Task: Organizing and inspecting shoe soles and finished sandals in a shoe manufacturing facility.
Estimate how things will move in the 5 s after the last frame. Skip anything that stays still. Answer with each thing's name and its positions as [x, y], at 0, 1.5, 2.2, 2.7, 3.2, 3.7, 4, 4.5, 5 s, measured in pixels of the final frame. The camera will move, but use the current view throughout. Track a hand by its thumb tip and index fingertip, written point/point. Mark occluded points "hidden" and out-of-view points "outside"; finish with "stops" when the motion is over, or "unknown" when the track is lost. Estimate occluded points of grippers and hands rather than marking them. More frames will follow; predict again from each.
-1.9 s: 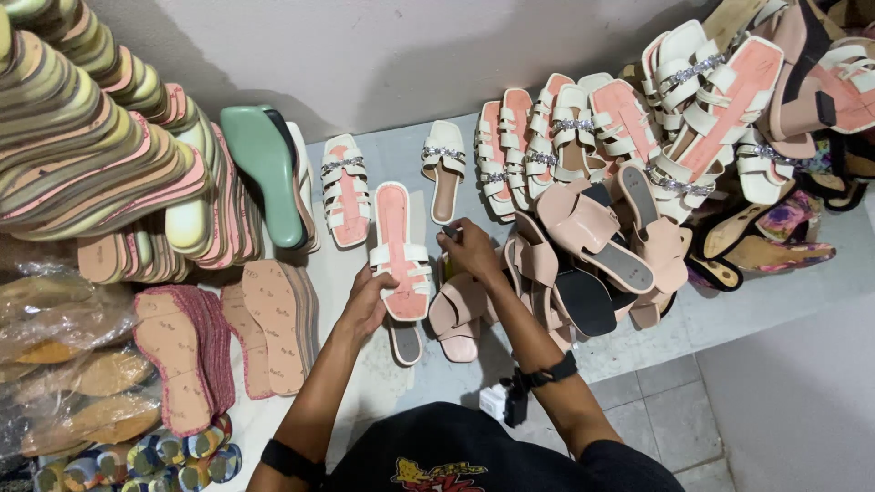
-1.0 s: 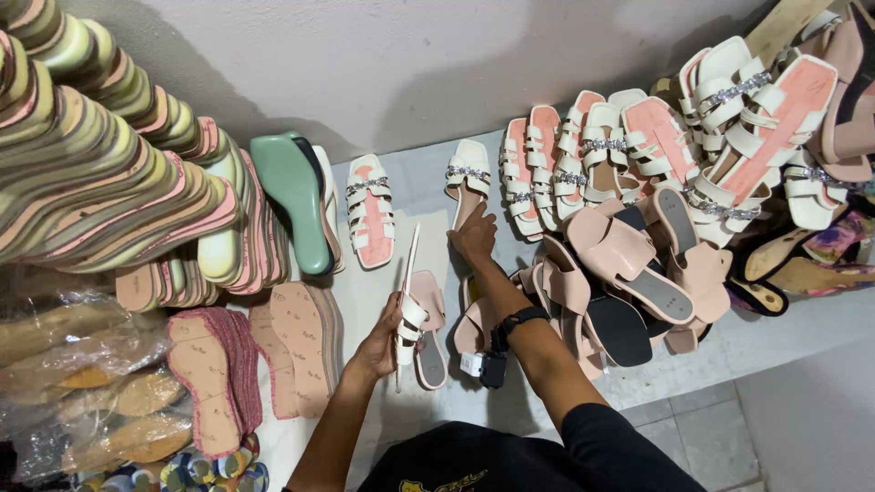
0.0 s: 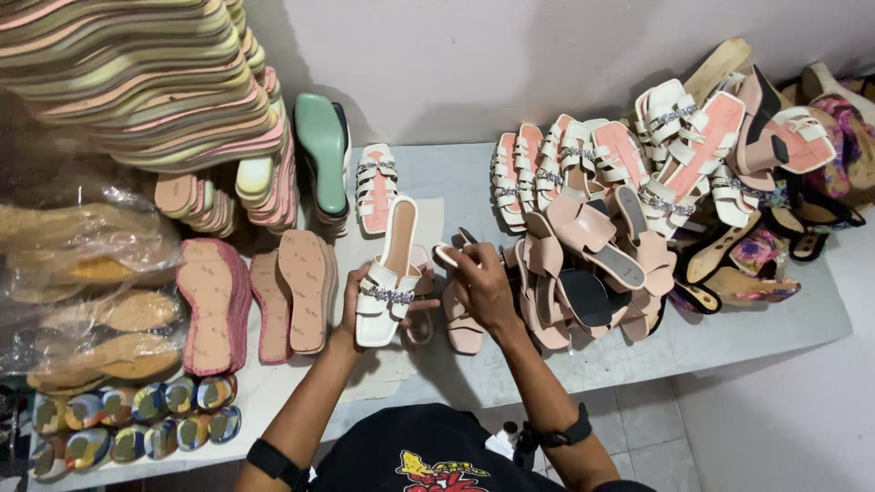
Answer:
white rhinestone strap sandal: [388, 273] [348, 289] [368, 321] [374, 343] [366, 337] [355, 352] [374, 342] [413, 299] [425, 227]
white rhinestone strap sandal: [458, 260] [413, 318] [461, 245] [438, 263] [399, 295] [385, 318] [405, 299] [414, 265] [424, 201]
left hand: [366, 262]/[417, 263] [317, 284]/[367, 279] [345, 299]/[396, 309] [357, 308]/[408, 318] [352, 301]/[404, 310] [351, 310]/[403, 313] [366, 304]/[413, 308] [392, 270]/[420, 268] [406, 242]/[410, 238]
right hand: [457, 270]/[446, 248] [444, 288]/[443, 280] [504, 224]/[499, 214] [474, 237]/[472, 233] [426, 278]/[447, 234] [412, 312]/[435, 259] [430, 296]/[464, 233] [420, 321]/[444, 266] [431, 239]/[448, 202]

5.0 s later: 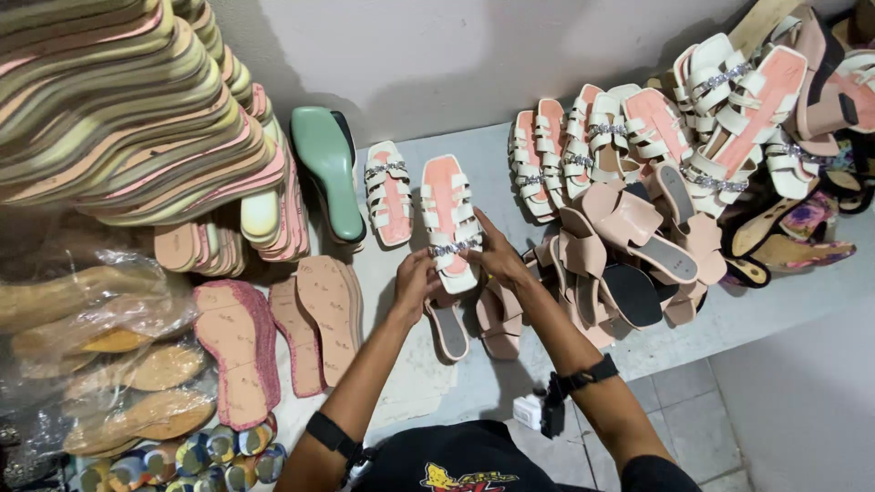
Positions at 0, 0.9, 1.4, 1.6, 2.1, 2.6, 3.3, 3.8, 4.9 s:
white rhinestone strap sandal: [453, 241] [437, 190] stops
white rhinestone strap sandal: [447, 212] [430, 163] stops
left hand: [433, 259]/[436, 251] [437, 231]/[439, 227] [433, 234]/[440, 228] [425, 245]/[435, 239] [455, 295]/[460, 285] [528, 260]/[528, 252] [589, 138]/[582, 135] [614, 135]/[593, 118] [609, 123]/[580, 108]
right hand: [461, 255]/[474, 210] [450, 203]/[453, 169] [446, 204]/[472, 169] [445, 204]/[466, 177] [498, 301]/[514, 266] [608, 293]/[626, 262] [668, 205]/[672, 183] [663, 202]/[665, 182] [687, 159]/[689, 139]

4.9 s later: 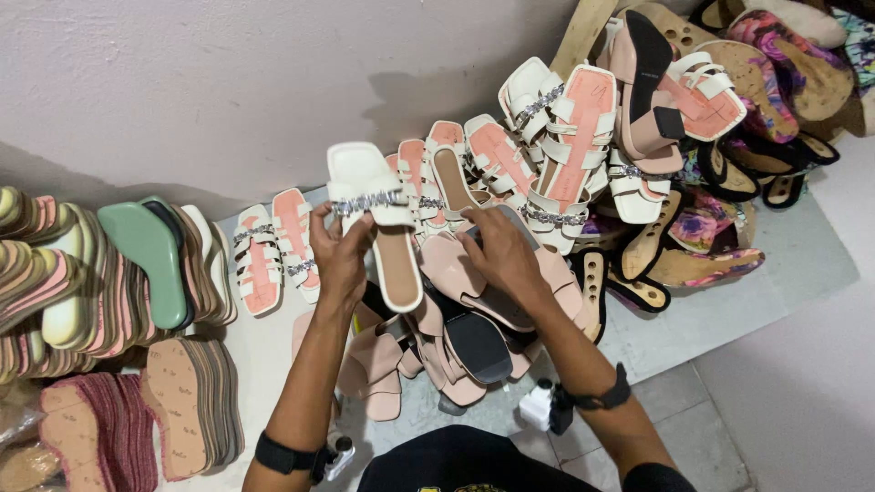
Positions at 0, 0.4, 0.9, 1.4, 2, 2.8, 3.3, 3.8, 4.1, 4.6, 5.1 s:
white rhinestone strap sandal: [376, 221] [387, 299] [373, 299] [372, 315] [348, 359] [391, 358] [378, 341] [330, 298] [325, 288] [368, 308] [358, 317]
white rhinestone strap sandal: [455, 184] [453, 182] [457, 188] [464, 148] [473, 302] [440, 370] [391, 357] [396, 347] [387, 371] [395, 368] [400, 370]
left hand: [365, 217]/[338, 205] [363, 283]/[380, 270] [331, 276]/[364, 266] [319, 293]/[363, 281] [300, 342]/[358, 329] [379, 359]/[402, 331] [395, 344]/[384, 320] [285, 289]/[312, 268] [278, 291]/[310, 265] [348, 319]/[357, 283] [342, 332]/[345, 286]
right hand: [461, 236]/[467, 212] [450, 187]/[465, 157] [461, 173]/[463, 174] [482, 137]/[486, 132] [459, 316]/[489, 276] [447, 322]/[457, 288] [392, 371]/[409, 302] [410, 410]/[412, 318] [421, 432]/[401, 349] [411, 417]/[405, 340] [419, 421]/[412, 349]

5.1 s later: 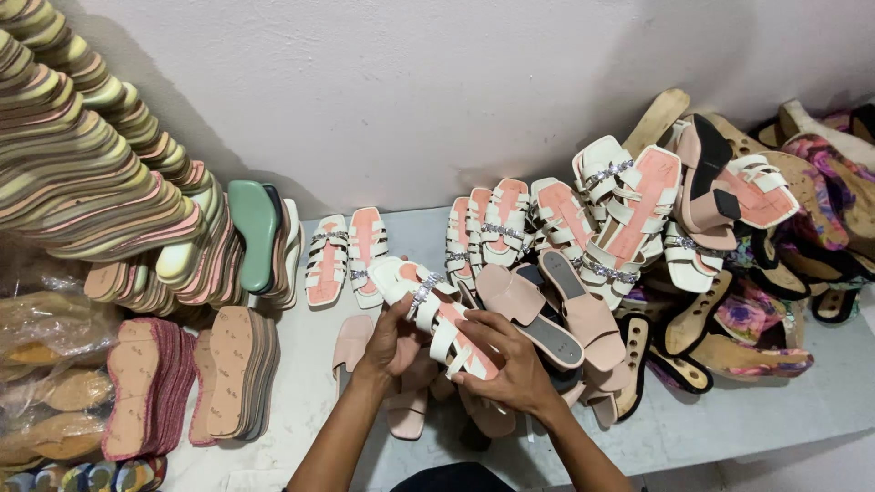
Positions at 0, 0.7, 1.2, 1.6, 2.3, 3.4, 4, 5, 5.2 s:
white rhinestone strap sandal: [417, 298] [406, 298] [404, 303] [404, 310] [353, 358] [330, 268] [314, 239] stops
white rhinestone strap sandal: [454, 332] [450, 337] [445, 327] [448, 328] [378, 372] [328, 291] [310, 259] stops
left hand: [409, 297]/[414, 269] [396, 298]/[407, 273] [395, 313]/[407, 295] [390, 313]/[400, 296] [334, 361]/[355, 343] [293, 315]/[300, 311] [301, 297]/[300, 291] [334, 326]/[347, 317] [382, 317]/[391, 307]
right hand: [459, 383]/[462, 325] [462, 392]/[454, 335] [455, 375]/[473, 304] [460, 376]/[482, 302] [373, 424]/[399, 353] [332, 308]/[348, 285] [311, 270]/[332, 247] [362, 305]/[383, 277] [444, 308]/[468, 284]

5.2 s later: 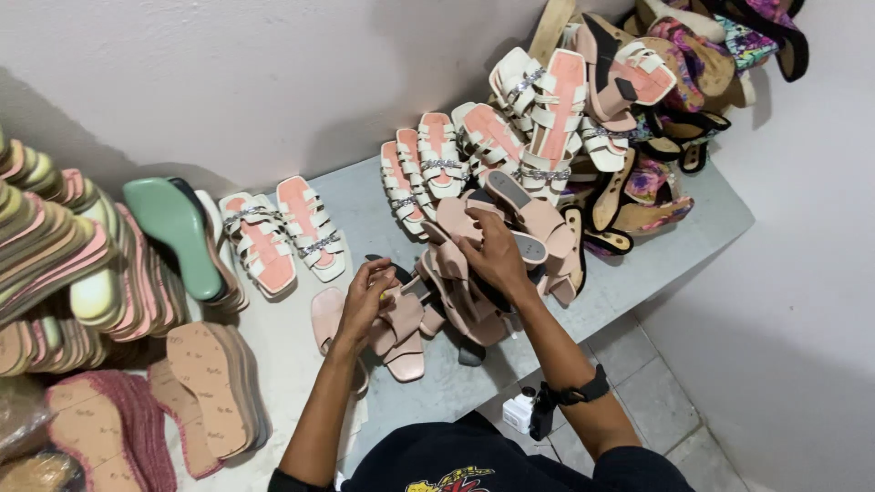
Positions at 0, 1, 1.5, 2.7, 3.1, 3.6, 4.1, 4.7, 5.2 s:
white rhinestone strap sandal: [558, 109] [540, 114] [489, 59] [284, 258] [275, 255] [317, 252] [292, 245] [330, 295] [337, 250]
white rhinestone strap sandal: [544, 171] [538, 170] [531, 153] [371, 284] [333, 298] [335, 285] [322, 283] [351, 327] [349, 282]
left hand: [390, 271]/[389, 261] [562, 145]/[526, 130] [566, 77]/[541, 77] [267, 274]/[303, 248] [259, 275]/[292, 244] [307, 280]/[326, 264] [226, 257]/[277, 235] [283, 298]/[318, 288] [296, 271]/[308, 266]
right hand: [454, 239]/[468, 211] [563, 161]/[574, 144] [574, 158]/[579, 122] [411, 333]/[392, 298] [367, 358]/[343, 330] [328, 333]/[313, 306] [311, 347]/[313, 304] [356, 319]/[363, 282] [360, 290]/[359, 260]

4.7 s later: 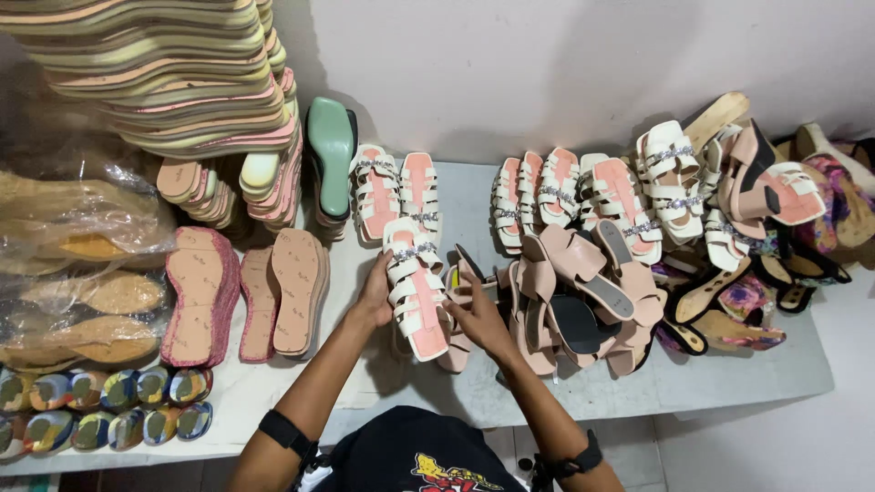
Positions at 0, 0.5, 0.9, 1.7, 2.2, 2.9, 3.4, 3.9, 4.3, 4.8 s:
white rhinestone strap sandal: [413, 268] [430, 235] [416, 191] [419, 183] [425, 178] stops
white rhinestone strap sandal: [420, 303] [427, 265] [416, 215] [418, 205] [425, 200] stops
white rhinestone strap sandal: [667, 163] [667, 163] [667, 163] [667, 163] [667, 163] [667, 163] [679, 173] [696, 140] [699, 131] [530, 254]
white rhinestone strap sandal: [678, 206] [678, 206] [678, 206] [678, 206] [678, 206] [678, 206] [678, 206] [690, 218] [698, 217] [614, 246]
left hand: [390, 249]/[421, 254] [405, 233]/[412, 234] [413, 222]/[403, 208] [430, 236]/[416, 212] [466, 255]/[461, 237] [638, 233]/[630, 225] [675, 168]/[650, 154] [701, 135]/[688, 104] [706, 125]/[682, 93] [514, 225]/[508, 204]
right hand: [448, 295]/[464, 268] [445, 276]/[453, 249] [432, 217]/[437, 195] [441, 207]/[452, 182] [532, 269]/[551, 244] [685, 275]/[700, 268] [684, 246]/[673, 247] [697, 247]/[693, 236] [719, 257]/[727, 250] [658, 269]/[662, 256]

